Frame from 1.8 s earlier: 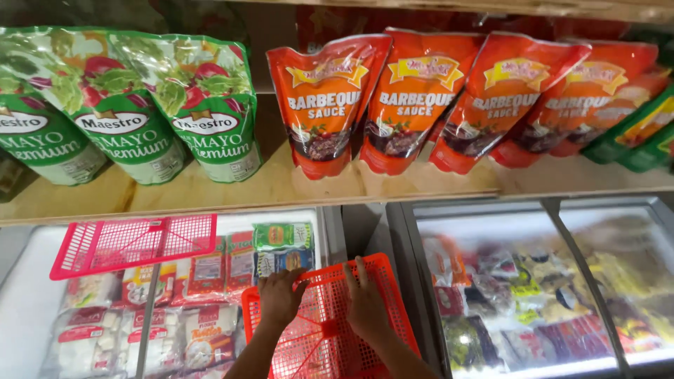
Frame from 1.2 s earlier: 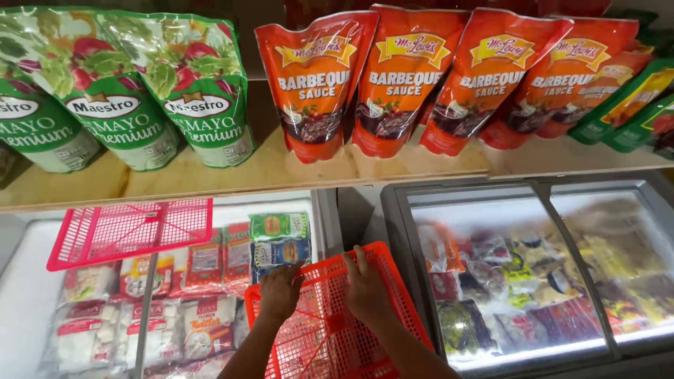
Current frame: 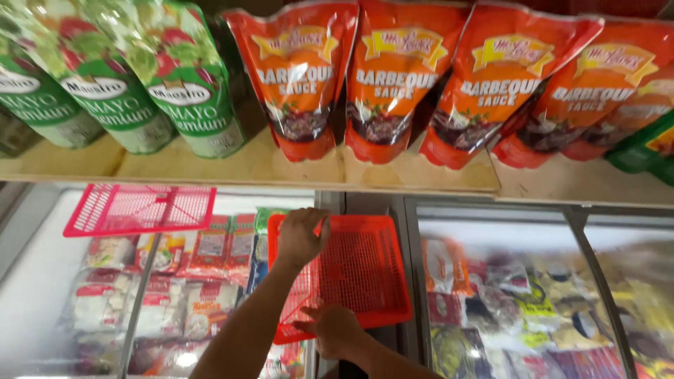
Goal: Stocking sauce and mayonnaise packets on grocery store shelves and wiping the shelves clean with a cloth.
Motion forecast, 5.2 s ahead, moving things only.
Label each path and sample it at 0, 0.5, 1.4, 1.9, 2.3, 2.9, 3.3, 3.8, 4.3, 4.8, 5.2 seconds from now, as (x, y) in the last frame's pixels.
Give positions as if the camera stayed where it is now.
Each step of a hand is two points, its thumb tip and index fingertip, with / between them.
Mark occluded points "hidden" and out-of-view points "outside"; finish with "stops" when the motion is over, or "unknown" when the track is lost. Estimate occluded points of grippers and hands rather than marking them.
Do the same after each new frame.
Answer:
red plastic basket: (339, 276) (332, 266) (308, 263) stops
pink-purple cloth: hidden hidden hidden hidden (294, 270) (272, 259) (276, 250) (273, 248) (277, 255) (280, 255) (275, 252)
orange barbeque sauce pouch: (295, 81) (301, 86) (309, 229) (300, 240) (290, 243) (280, 235) stops
orange barbeque sauce pouch: (394, 82) (394, 82) (394, 82) (394, 82) (394, 82) (368, 104) (369, 107) (306, 213) (318, 248) (318, 255) (318, 255)
orange barbeque sauce pouch: (495, 89) (495, 89) (495, 89) (495, 89) (495, 89) (495, 89) (495, 89) (495, 89) (495, 89) (495, 89) (462, 95)
left hand: (327, 222)/(327, 214) (331, 147)/(242, 92) (305, 267)/(274, 238) (300, 269)/(276, 244) (294, 278)/(290, 257) (256, 256)/(249, 257) (266, 254)/(254, 253) (268, 254)/(256, 254) (268, 258)/(258, 254) (277, 258)/(262, 249) (269, 241)/(262, 233)
right hand: (318, 343)/(295, 326) (291, 312)/(287, 306) (300, 322)/(300, 311) (291, 302)/(303, 298) (304, 275)/(293, 264) (321, 162)/(396, 123) (330, 155)/(397, 124) (282, 258)/(324, 219) (307, 276)/(341, 249) (366, 205)/(385, 186) (399, 138)/(490, 114)

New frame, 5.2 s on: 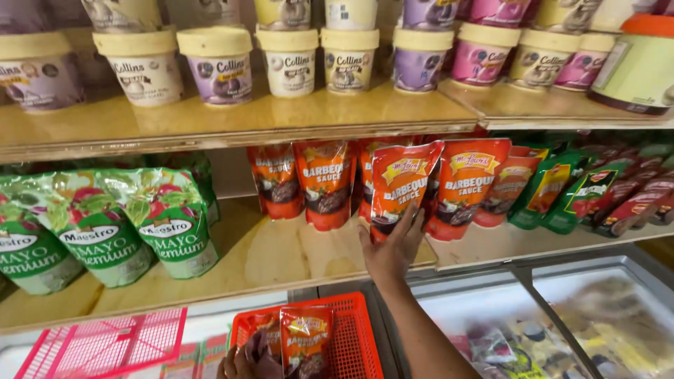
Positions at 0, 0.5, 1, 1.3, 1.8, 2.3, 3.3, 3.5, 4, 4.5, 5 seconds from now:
pink-purple cloth: (261, 356) (311, 282) (317, 289) outside (275, 356) (308, 285) (318, 269) (321, 264) (323, 255) (251, 362) outside
orange barbeque sauce pouch: (400, 189) (402, 202) (340, 287) outside outside hidden hidden hidden outside stops
orange barbeque sauce pouch: (325, 182) (325, 182) (325, 182) (325, 182) (325, 182) (325, 182) (332, 181) (332, 175) (322, 179) (284, 290) outside
orange barbeque sauce pouch: (377, 158) (377, 158) (377, 158) (377, 158) (377, 158) (377, 158) (391, 178) (393, 178) (371, 190) (335, 265) outside
left hand: (255, 344)/(247, 336) (296, 265)/(295, 242) (325, 288)/(325, 258) (286, 324)/(297, 342) outside/(285, 375) (334, 251)/(321, 234) (330, 224)/(303, 200) (328, 219)/(294, 191) (321, 219)/(310, 207) (281, 290)/(282, 290) outside
right hand: (362, 225)/(422, 200) (375, 231)/(418, 212) (323, 323)/(364, 293) outside/(315, 376) outside (345, 251)/(365, 221) (366, 211)/(405, 187) (369, 205)/(402, 192) (347, 222)/(375, 203) (327, 317)/(343, 273) outside

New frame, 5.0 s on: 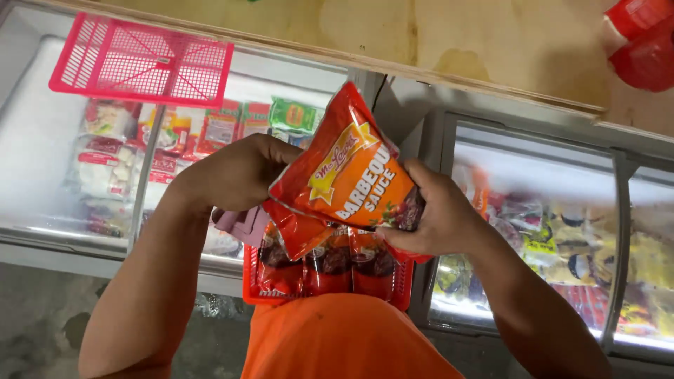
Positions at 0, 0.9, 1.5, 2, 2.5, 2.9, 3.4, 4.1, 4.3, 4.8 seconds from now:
red plastic basket: (326, 263) (326, 263) (345, 237) (370, 248) (437, 274) (484, 278) (528, 273) (584, 227) (585, 212) (635, 206)
pink-purple cloth: (242, 223) (265, 228) (242, 225) (252, 256) (306, 275) (349, 279) (390, 267) (463, 224) (477, 224) (525, 224)
orange barbeque sauce pouch: (298, 230) (344, 226) (585, 187) stops
orange barbeque sauce pouch: (353, 177) (605, 241) stops
left hand: (304, 193)/(323, 172) (301, 228)/(315, 213) (281, 202)/(252, 209) (274, 234)/(276, 231) (337, 244)/(324, 248) (374, 247)/(362, 253) (414, 239)/(404, 241) (484, 192)/(464, 188) (490, 177)/(471, 177) (525, 186)/(516, 180)
right hand: (383, 233)/(388, 182) (378, 217)/(384, 196) (403, 226)/(406, 228) (428, 238)/(432, 240) (480, 259)/(483, 264) (517, 266)/(517, 272) (554, 252)/(552, 261) (604, 209)/(596, 217) (601, 198)/(591, 207) (625, 217)/(640, 206)

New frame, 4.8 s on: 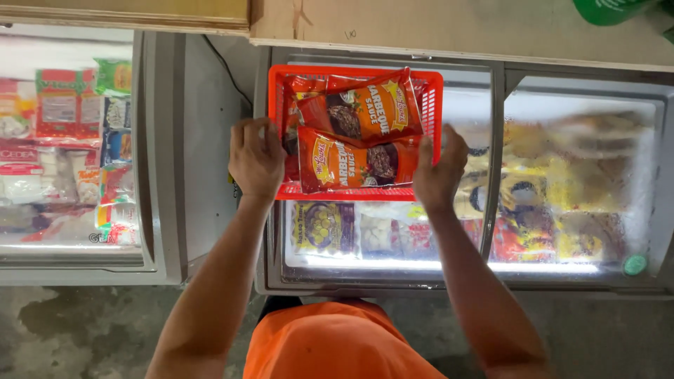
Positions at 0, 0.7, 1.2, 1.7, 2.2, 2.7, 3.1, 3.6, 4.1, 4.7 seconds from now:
pink-purple cloth: (264, 168) (255, 160) outside outside outside outside (92, 80) (326, 187) (366, 155) (365, 160)
orange barbeque sauce pouch: hidden outside outside outside outside outside outside (281, 150) (431, 106) (412, 98)
orange barbeque sauce pouch: hidden outside outside outside outside outside outside (332, 78) (414, 149) (419, 137)
left hand: (270, 123)/(264, 117) (232, 127)/(223, 109) outside outside outside outside (15, 62)/outside (303, 188)/(254, 138) (383, 142)/(382, 78) (385, 111)/(391, 77)
right hand: (425, 141)/(448, 125) (263, 153)/(250, 110) outside outside outside outside (97, 35)/outside (344, 162)/(365, 134) (385, 149)/(389, 138) (385, 156)/(382, 182)

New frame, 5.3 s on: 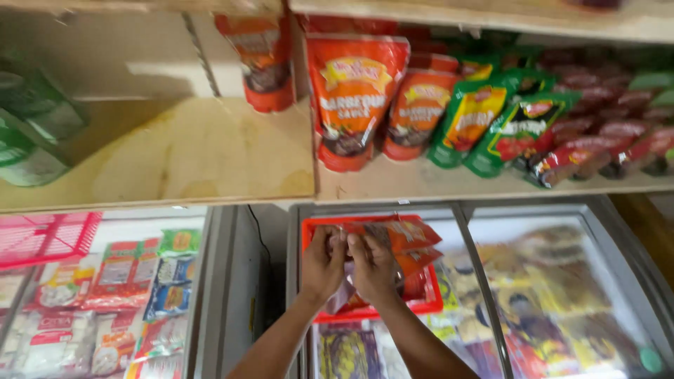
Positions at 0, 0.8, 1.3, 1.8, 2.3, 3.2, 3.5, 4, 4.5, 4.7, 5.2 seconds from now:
pink-purple cloth: (343, 284) (215, 117) (210, 107) (206, 97) (224, 113) (252, 137) (257, 131) (257, 125) (249, 130) (264, 178) (108, 140)
orange barbeque sauce pouch: (261, 61) (250, 74) (263, 78) (266, 74) (242, 131) (392, 249) (394, 261) (396, 258) (383, 245) stops
left hand: (343, 234)/(342, 234) (228, 102)/(220, 100) (234, 105)/(226, 91) (230, 100)/(231, 94) (215, 102)/(217, 104) (254, 122)/(248, 124) (257, 127)/(244, 127) (252, 118)/(244, 127) (252, 154)/(257, 136) (244, 198)/(265, 180) (159, 167)/(116, 142)
right hand: (352, 240)/(344, 239) (248, 116)/(278, 78) (252, 109)/(298, 74) (246, 99)/(280, 79) (235, 169)/(246, 156) (355, 270)/(362, 262) (375, 262)/(372, 262) (389, 267)/(382, 272) (350, 292)/(379, 264) (313, 254)/(327, 215) (220, 170)/(239, 138)

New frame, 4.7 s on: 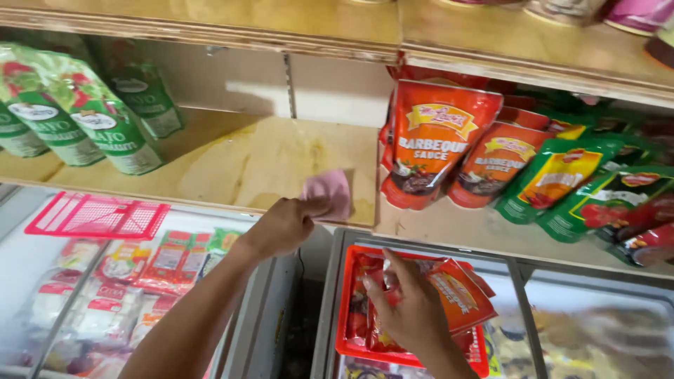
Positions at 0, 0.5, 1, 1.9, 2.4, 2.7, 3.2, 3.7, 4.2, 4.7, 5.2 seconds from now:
pink-purple cloth: (327, 196) (195, 143) (244, 111) (331, 119) (314, 217) (206, 112) (269, 258) (245, 135) (243, 156) (191, 109) (275, 114)
left hand: (306, 213)/(328, 198) (232, 172)/(202, 144) (245, 137)/(250, 118) (343, 143)/(347, 137) (291, 210)/(311, 222) (197, 130)/(216, 115) (246, 251)/(279, 248) (256, 157)/(264, 150) (236, 164)/(245, 128) (233, 133)/(217, 102) (281, 119)/(278, 120)
right hand: (368, 282)/(386, 243) (287, 183)/(308, 154) (290, 183)/(313, 152) (355, 155)/(379, 132) (328, 148)/(329, 143) (316, 154)/(328, 150) (311, 161)/(328, 155) (318, 164)/(333, 152) (316, 160)/(332, 147) (308, 174)/(328, 155) (323, 164)/(331, 155)

